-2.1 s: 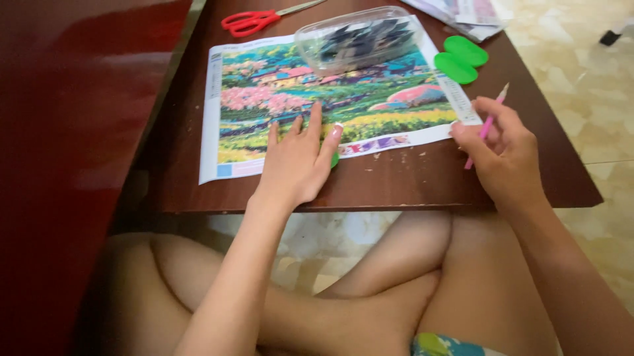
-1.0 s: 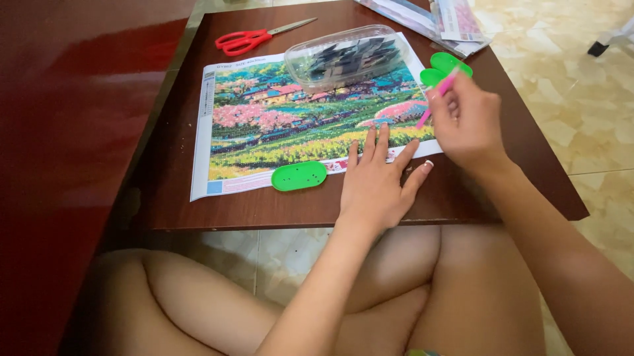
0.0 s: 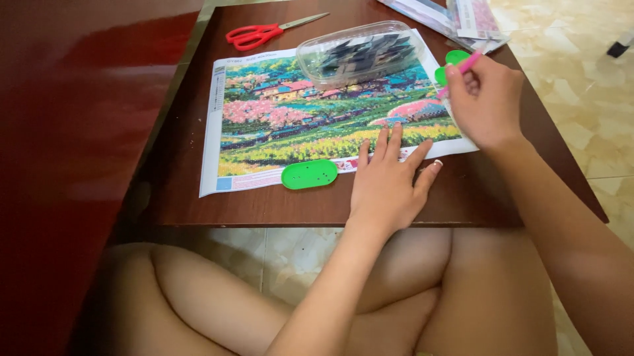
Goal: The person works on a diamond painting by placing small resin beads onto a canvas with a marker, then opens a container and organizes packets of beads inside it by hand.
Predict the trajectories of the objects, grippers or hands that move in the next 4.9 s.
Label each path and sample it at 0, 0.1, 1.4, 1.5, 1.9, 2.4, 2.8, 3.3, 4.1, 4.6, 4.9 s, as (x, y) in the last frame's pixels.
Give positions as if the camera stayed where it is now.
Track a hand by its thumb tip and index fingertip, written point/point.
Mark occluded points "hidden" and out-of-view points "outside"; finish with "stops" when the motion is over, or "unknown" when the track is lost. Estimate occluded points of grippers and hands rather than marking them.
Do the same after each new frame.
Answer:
pink applicator pen: (461, 70) (443, 78) (424, 87) (410, 97) (409, 103) (411, 128) (364, 124) (384, 112) (344, 124) stops
green oval bead tray: (309, 174) (309, 174) (309, 174) (309, 174) (309, 174) (309, 174) (309, 174) (309, 174) (306, 174) (349, 82) (331, 74)
clear plastic container of bead packets: (358, 54) (358, 54) (358, 54) (358, 54) (358, 54) (358, 54) (358, 54) (361, 55) (352, 56) (345, 65) (346, 71)
left hand: (435, 168)/(425, 142) (435, 166)/(425, 142) (419, 154)/(396, 132) (414, 154)/(382, 127) (415, 162)/(375, 123) (395, 168)/(370, 115) (325, 127)/(293, 96) (310, 97)/(306, 103) (313, 90)/(322, 106) (310, 97)/(316, 113) (314, 104)/(322, 119)
right hand: (452, 73)/(456, 79) (438, 79)/(438, 85) (411, 99)/(412, 97) (400, 115)/(401, 111) (395, 118)/(396, 117) (390, 120)/(378, 114) (351, 135)/(342, 112) (387, 120)/(366, 108) (319, 194)/(314, 160) (357, 110)/(362, 84) (345, 90)/(337, 53)

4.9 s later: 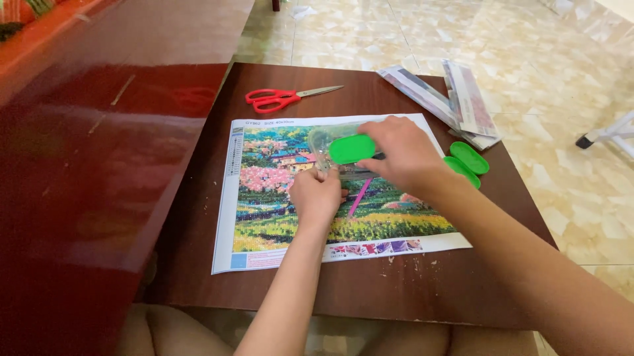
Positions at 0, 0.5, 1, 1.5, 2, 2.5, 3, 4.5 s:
green oval bead tray: (353, 149) (351, 142) (363, 143) (380, 233) (375, 230) (375, 231) (370, 238) (366, 244)
clear plastic container of bead packets: (367, 148) (362, 150) (364, 148) (320, 106) (283, 118) (332, 121) (376, 137) (367, 136)
left hand: (331, 171)/(337, 185) (335, 174)/(339, 189) (334, 174)/(342, 189) (276, 139)/(285, 148) (242, 148)/(253, 156) (285, 147)/(294, 156) (323, 157)/(328, 166) (322, 127)/(321, 107)
right hand: (364, 164)/(359, 130) (356, 155)/(354, 126) (366, 158)/(370, 124) (386, 257)/(399, 225) (381, 253)/(391, 220) (381, 252)/(392, 222) (379, 259)/(389, 226) (385, 126)/(386, 96)

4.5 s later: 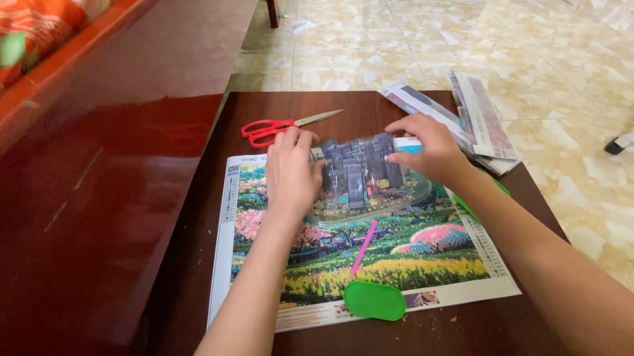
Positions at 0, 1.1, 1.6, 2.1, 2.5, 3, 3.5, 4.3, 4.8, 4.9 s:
clear plastic container of bead packets: (367, 180) (374, 186) (375, 186) (375, 190) stops
left hand: (319, 166)/(316, 145) (343, 177)/(349, 196) (356, 221)/(352, 208) (344, 181)/(346, 191) (330, 173)/(336, 184) (353, 179)/(348, 185) (350, 187)/(351, 181) (353, 187)/(351, 174) (353, 185)/(346, 176) (353, 188)/(347, 177)
right hand: (388, 158)/(387, 127) (399, 154)/(383, 157) (404, 170)/(396, 163) (410, 160)/(391, 159) (409, 164)/(395, 159) (418, 157)/(404, 155) (405, 159)/(387, 157) (404, 150)/(384, 151) (392, 169)/(388, 157) (391, 179)/(390, 165)

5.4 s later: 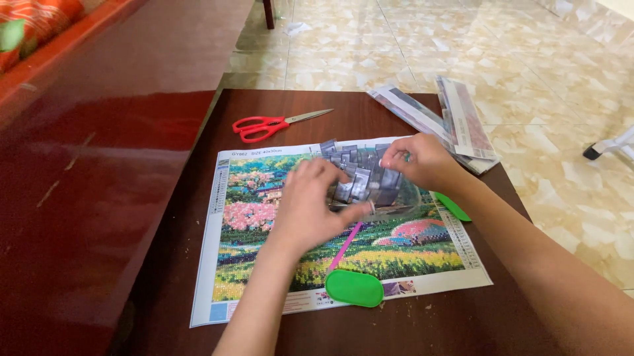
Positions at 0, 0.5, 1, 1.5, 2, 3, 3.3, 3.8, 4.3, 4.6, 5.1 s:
clear plastic container of bead packets: (361, 181) (357, 177) (345, 155) (341, 178) stops
small bead packet: (389, 178) (392, 172) (405, 142) (388, 240) (372, 261) (361, 248) (360, 247) (359, 247) (357, 250) (361, 244) (355, 225)
left hand: (365, 206)/(346, 186) (352, 222)/(350, 185) (344, 192)/(336, 172) (392, 237)/(380, 212) (367, 263)/(366, 234) (338, 257)/(334, 232) (340, 261)/(338, 236) (341, 262)/(338, 235) (336, 264)/(336, 239) (338, 246)/(336, 228) (338, 207)/(327, 196)
right hand: (388, 166)/(387, 166) (389, 156)/(383, 153) (408, 123)/(407, 122) (402, 223)/(401, 226) (392, 273)/(386, 264) (362, 266)/(377, 223) (358, 267)/(378, 222) (360, 263)/(376, 224) (357, 267)/(369, 233) (360, 262)/(381, 223) (362, 242)/(358, 226)

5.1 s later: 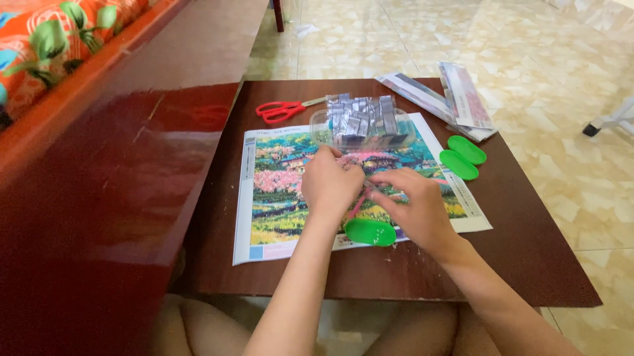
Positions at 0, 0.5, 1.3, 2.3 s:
small bead packet: (366, 182) (374, 183) (379, 204) (374, 184)
left hand: (350, 169)/(340, 162) (358, 189)/(350, 167) (362, 216)/(356, 192) (362, 190)/(353, 177)
right hand: (373, 193)/(369, 180) (379, 193)/(392, 171) (379, 214)/(387, 185) (379, 212)/(391, 174)

